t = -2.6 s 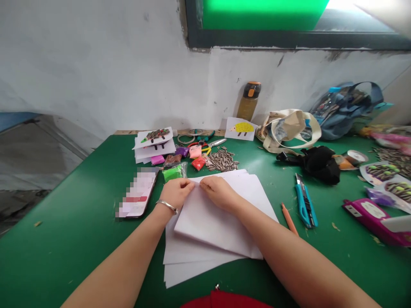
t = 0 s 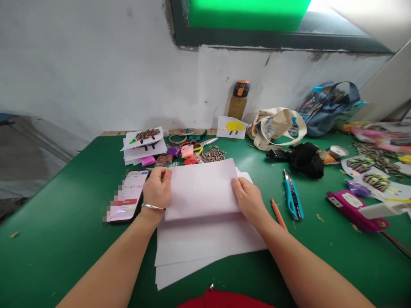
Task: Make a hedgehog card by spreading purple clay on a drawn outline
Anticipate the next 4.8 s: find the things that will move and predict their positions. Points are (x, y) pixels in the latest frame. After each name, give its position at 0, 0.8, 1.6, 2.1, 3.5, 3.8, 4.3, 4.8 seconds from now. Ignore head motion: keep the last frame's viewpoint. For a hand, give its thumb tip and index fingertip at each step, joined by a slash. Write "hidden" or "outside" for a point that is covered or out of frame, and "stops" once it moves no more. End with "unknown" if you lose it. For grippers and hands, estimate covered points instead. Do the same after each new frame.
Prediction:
folded white paper sheet: (202, 190) (212, 198) (215, 203) (211, 203) (215, 201) stops
blue utility knife: (293, 197) (293, 197) (293, 197) (293, 197) (293, 197) (293, 189) (285, 188) (266, 219)
left hand: (168, 172)/(168, 172) (217, 208)/(221, 193) (219, 210)/(218, 190) (204, 218)/(206, 198) (225, 225)/(226, 203) (226, 225)/(226, 203) (226, 226)/(226, 203) (221, 221)/(226, 203)
right hand: (233, 179)/(242, 193) (229, 185)/(232, 193) (223, 200)/(214, 185) (240, 198)/(226, 187) (272, 211)/(271, 212) (286, 190)/(291, 186) (290, 199)/(291, 184) (275, 235)/(265, 208)

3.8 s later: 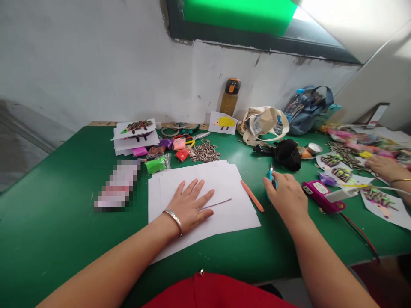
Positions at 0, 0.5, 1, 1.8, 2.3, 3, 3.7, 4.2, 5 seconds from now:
folded white paper sheet: (204, 190) (204, 190) (204, 190) (200, 189) (195, 190) (195, 193) (199, 188) (197, 173) (191, 156)
blue utility knife: (272, 178) (266, 179) (248, 203) (228, 167) (244, 184) stops
left hand: (212, 211)/(213, 192) (213, 211)/(214, 192) (208, 207)/(214, 192) (206, 205)/(207, 194) (177, 180)/(175, 173) (178, 181)/(175, 169) (172, 175)/(173, 169) (168, 167)/(175, 165) (155, 165)/(158, 163)
right hand: (266, 179)/(271, 176) (270, 188)/(272, 176) (255, 217)/(247, 195) (231, 172)/(229, 161) (213, 169)/(212, 169) (216, 168)/(211, 163) (224, 160)/(223, 160) (234, 154)/(237, 153) (221, 156)/(214, 158)

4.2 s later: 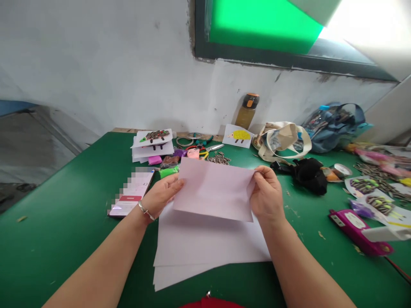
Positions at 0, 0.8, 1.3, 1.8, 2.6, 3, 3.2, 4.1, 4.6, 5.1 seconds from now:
folded white paper sheet: (214, 189) (208, 170) (203, 182) (202, 195) (200, 192) (201, 192) (208, 194) (203, 218) (201, 204) (196, 196)
left hand: (185, 180)/(191, 178) (173, 178)/(176, 175) (178, 176)/(176, 167) (180, 178)/(177, 180) (177, 175)/(170, 183) (178, 175)/(171, 185) (178, 179)/(172, 190) (205, 189)/(203, 182) (196, 176)/(192, 181) (185, 169)/(183, 174)
right hand: (255, 172)/(258, 171) (239, 172)/(231, 173) (230, 186)/(225, 183) (236, 178)/(236, 184) (235, 177)/(235, 184) (238, 175)/(235, 183) (243, 173)/(241, 183) (232, 182)/(228, 186) (235, 182)/(227, 187) (221, 188)/(226, 200)

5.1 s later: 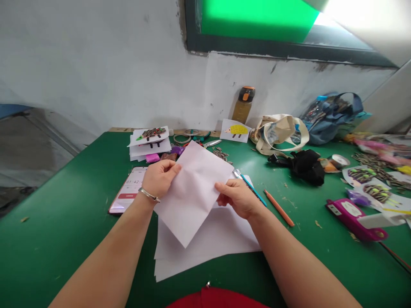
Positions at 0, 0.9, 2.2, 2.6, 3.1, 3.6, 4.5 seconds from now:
folded white paper sheet: (193, 192) (191, 183) (190, 182) (192, 186) (194, 190) (200, 196) (201, 206)
left hand: (181, 165)/(180, 170) (174, 161)/(173, 166) (172, 162)/(171, 166) (176, 164)/(175, 168) (182, 168)/(181, 172) (188, 173)/(188, 178) (195, 180)/(195, 184)
right hand: (217, 183)/(222, 194) (201, 200)/(210, 208) (177, 231)/(184, 248) (175, 237)/(181, 256) (172, 233)/(172, 273) (172, 225)/(164, 270) (187, 228)/(168, 276)

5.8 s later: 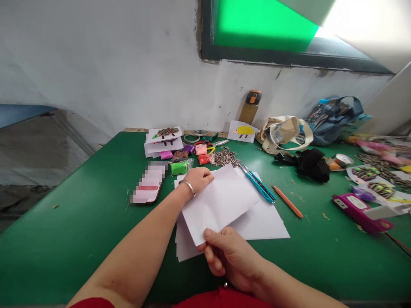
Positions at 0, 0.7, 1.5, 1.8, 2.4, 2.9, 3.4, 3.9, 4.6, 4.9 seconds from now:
folded white paper sheet: (218, 201) (220, 200) (220, 197) (219, 203) (225, 202) (226, 204) stops
left hand: (212, 177)/(211, 181) (212, 178)/(212, 181) (213, 177)/(211, 182) (215, 180)/(214, 184) (217, 174)/(216, 170) (229, 186)/(226, 180) (232, 197)/(227, 179) stops
right hand: (205, 227)/(200, 249) (197, 226)/(190, 244) (192, 238)/(191, 260) (199, 256)/(202, 275) (203, 244)/(198, 209) (204, 243)/(200, 202) (244, 230)/(240, 201) (228, 291)/(213, 238) (262, 234)/(252, 220) (213, 279)/(204, 252)

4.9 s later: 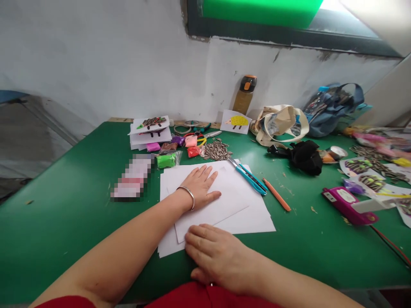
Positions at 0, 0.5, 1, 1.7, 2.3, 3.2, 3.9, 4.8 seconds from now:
blue utility knife: (250, 177) (250, 177) (250, 177) (250, 177) (250, 177) (250, 177) (250, 177) (244, 170)
right hand: (191, 277)/(185, 249) (197, 264)/(193, 249) (207, 267)/(202, 250) (202, 265)/(201, 258) (183, 263)/(186, 252) (197, 241)/(195, 233) (199, 237)/(200, 240) (249, 175)/(246, 171)

